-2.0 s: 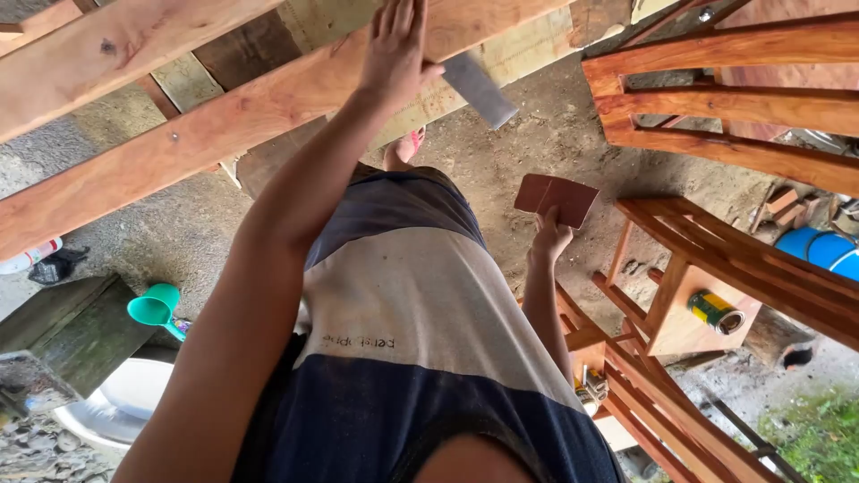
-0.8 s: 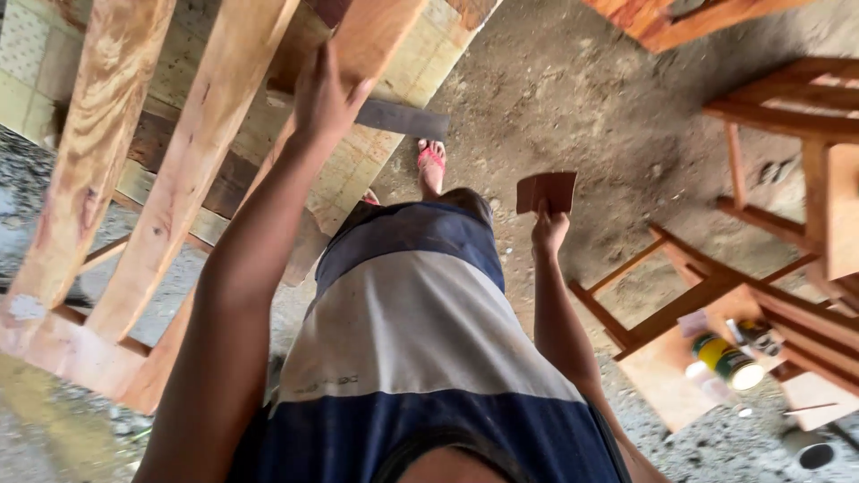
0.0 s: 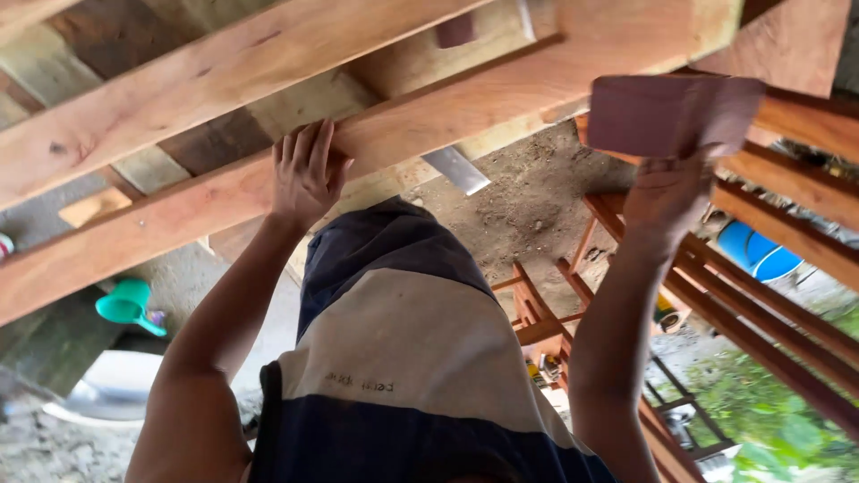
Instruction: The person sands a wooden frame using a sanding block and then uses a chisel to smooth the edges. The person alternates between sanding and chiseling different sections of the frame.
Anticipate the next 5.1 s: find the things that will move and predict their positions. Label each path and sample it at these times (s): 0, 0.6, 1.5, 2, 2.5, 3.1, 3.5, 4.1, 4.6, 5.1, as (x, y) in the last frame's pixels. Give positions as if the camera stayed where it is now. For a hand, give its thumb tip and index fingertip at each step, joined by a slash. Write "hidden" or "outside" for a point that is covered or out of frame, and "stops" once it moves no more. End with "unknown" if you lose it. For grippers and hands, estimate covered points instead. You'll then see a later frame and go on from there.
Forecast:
large maroon sandpaper sheet: (674, 117) outside outside hidden hidden hidden outside stops
small folded maroon sandpaper: hidden hidden hidden hidden (698, 3) outside (675, 101) (552, 35) (455, 88) (392, 100)
left hand: (350, 158)/(331, 124) (456, 133)/(447, 98) (418, 135)/(401, 102) (491, 54)/(470, 28) (512, 51)/(485, 36) (512, 95)/(493, 70) (617, 137)/(586, 76) (539, 84)/(546, 45) (454, 100)/(472, 81) (385, 101)/(402, 91)
right hand: (705, 151)/(693, 152) (714, 18)/(697, 21) outside unknown

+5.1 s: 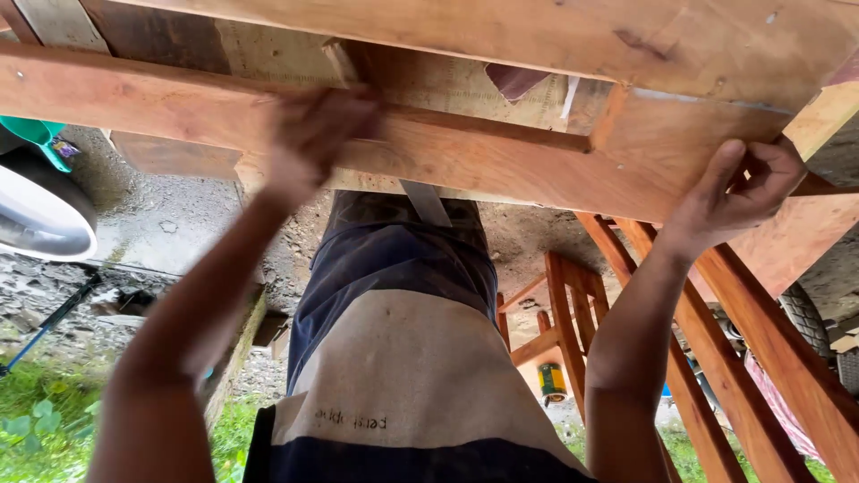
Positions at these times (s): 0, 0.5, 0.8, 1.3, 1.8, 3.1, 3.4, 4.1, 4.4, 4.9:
small folded maroon sandpaper: (352, 115) (399, 128) (400, 130) (429, 125) (569, 147) (560, 147) (259, 125) (407, 167) (47, 131) (329, 128)
left hand: (350, 107)/(371, 109) (415, 143)/(420, 132) (429, 150)/(435, 133) (440, 142)/(457, 134) (509, 163)/(551, 161) (556, 221)/(581, 150) (327, 169)/(278, 100) (419, 221)/(426, 157) (75, 140)/(75, 131) (264, 133)/(252, 88)
right hand: (742, 141)/(744, 155) (725, 148)/(726, 158) (736, 152)/(730, 155) (730, 155)/(721, 163) (730, 156)/(722, 163) (735, 153)/(725, 158) (734, 157)/(725, 157) (748, 148)/(745, 165) (538, 179)/(576, 170) (393, 169)/(376, 137)

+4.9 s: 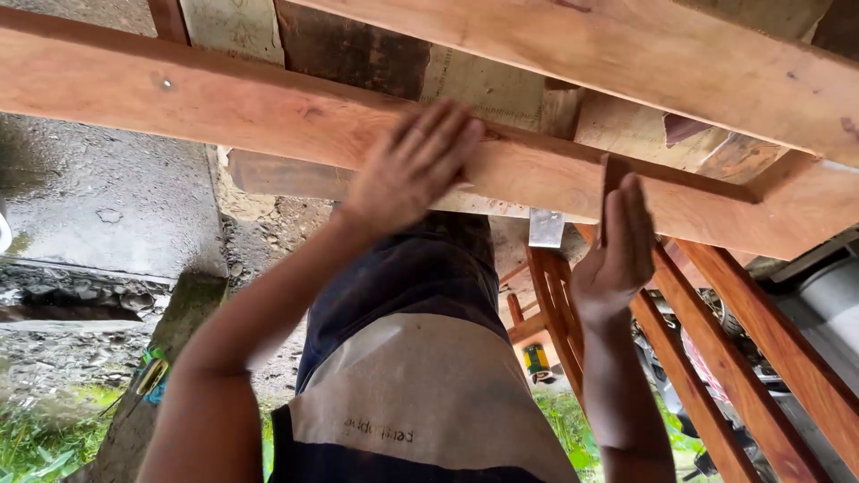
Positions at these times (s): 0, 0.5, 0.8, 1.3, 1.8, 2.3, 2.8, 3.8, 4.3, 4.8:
small folded maroon sandpaper: (613, 192) (511, 130) (372, 93) (505, 136) (481, 132) (298, 92) (326, 81) (498, 144) (385, 108) (300, 98)
left hand: (456, 168)/(473, 125) (245, 76)/(248, 60) (235, 75)/(242, 64) (238, 81)/(246, 65) (230, 83)/(242, 64) (216, 93)/(224, 65) (195, 101)/(192, 64) (188, 98)/(189, 63) (189, 93)/(184, 54) (182, 90)/(182, 50)
right hand: (606, 217)/(612, 191) (487, 159)/(474, 134) (381, 135)/(354, 109) (460, 147)/(460, 136) (445, 136)/(446, 122) (318, 126)/(292, 115) (341, 141)/(309, 112) (476, 159)/(464, 152) (378, 125)/(385, 151) (331, 118)/(293, 104)

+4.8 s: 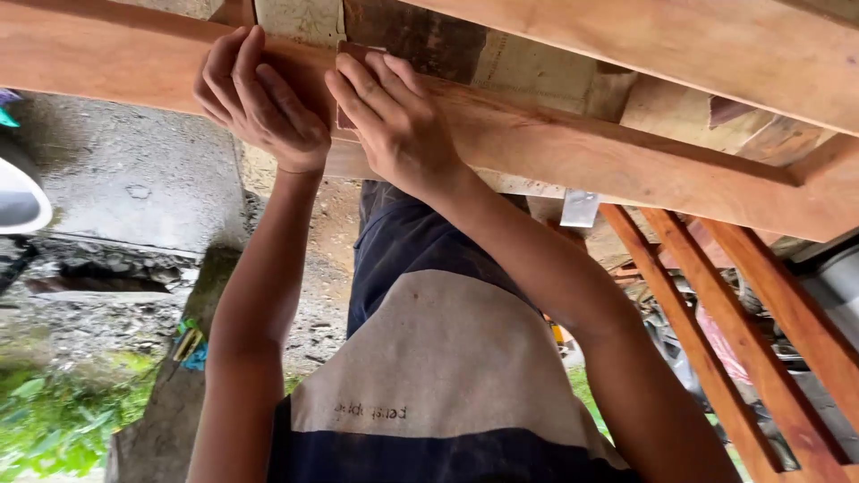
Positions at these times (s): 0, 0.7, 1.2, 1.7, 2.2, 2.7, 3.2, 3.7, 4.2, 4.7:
small folded maroon sandpaper: (360, 81) (538, 121) (701, 209) (668, 229) (787, 220) (729, 208) (599, 158) (642, 252) (610, 247) (595, 234)
left hand: (259, 75)/(258, 35) (263, 75)/(266, 38) (401, 109)/(413, 70) (381, 113)/(378, 72) (633, 194)/(659, 152) (459, 114)/(447, 85) (457, 114)/(447, 89) (482, 134)/(473, 102) (476, 152)/(488, 107) (421, 130)/(408, 90)
right hand: (386, 99)/(356, 86) (476, 190)/(494, 122) (707, 213)/(695, 192) (666, 228)/(689, 220) (775, 225)/(793, 207) (717, 206)/(723, 172) (599, 179)/(598, 159) (671, 259)/(656, 249) (628, 251)/(628, 243) (608, 246)/(612, 239)

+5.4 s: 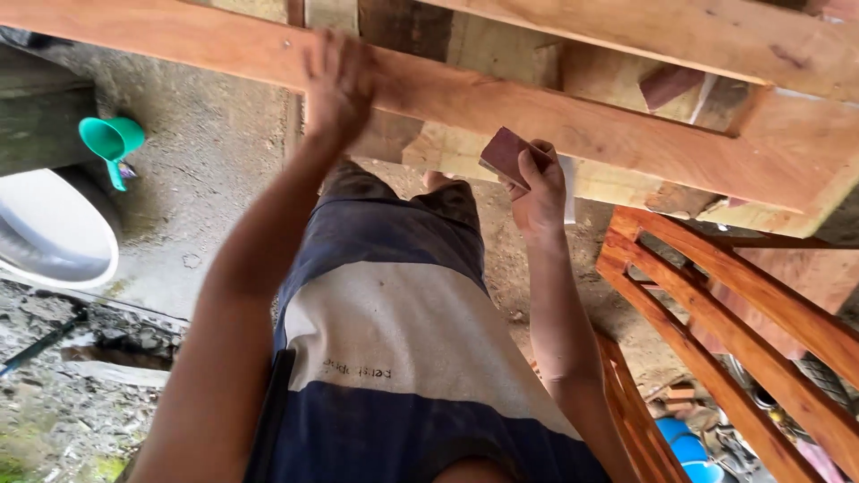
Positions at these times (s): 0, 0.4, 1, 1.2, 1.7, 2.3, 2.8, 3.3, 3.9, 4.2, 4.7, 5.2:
small folded maroon sandpaper: (511, 157) (404, 49) outside outside outside outside outside outside outside outside outside outside
left hand: (363, 86)/(365, 51) (311, 53)/(303, 10) outside outside outside outside outside outside outside outside outside outside
right hand: (521, 152)/(529, 144) (415, 50)/(419, 47) outside outside outside outside outside outside outside outside outside outside

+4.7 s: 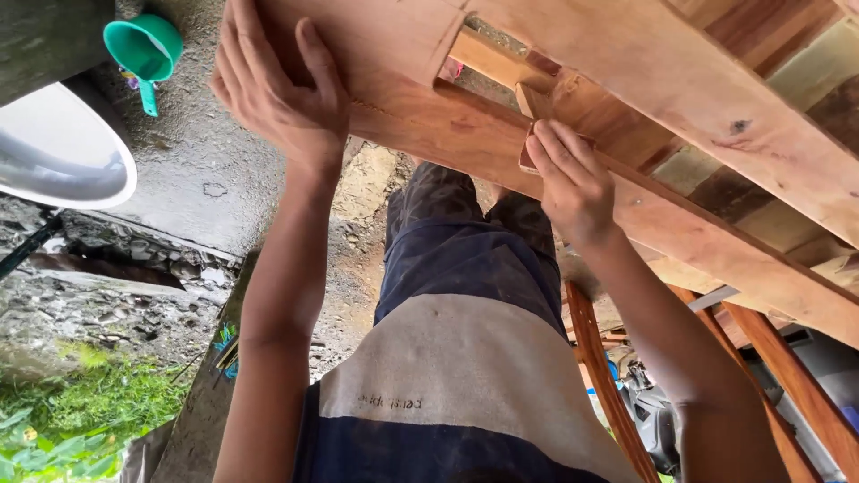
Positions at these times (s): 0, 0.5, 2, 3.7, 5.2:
small folded maroon sandpaper: (545, 149) (455, 103) (605, 167) (758, 258) (646, 332)
left hand: (304, 24)/outside (303, 21)/outside (297, 14)/outside (305, 36)/outside (616, 221)/(652, 202)
right hand: (531, 143)/(514, 136) (477, 123)/(461, 110) (537, 198)/(588, 148) (728, 251)/(745, 235) (657, 338)/(643, 349)

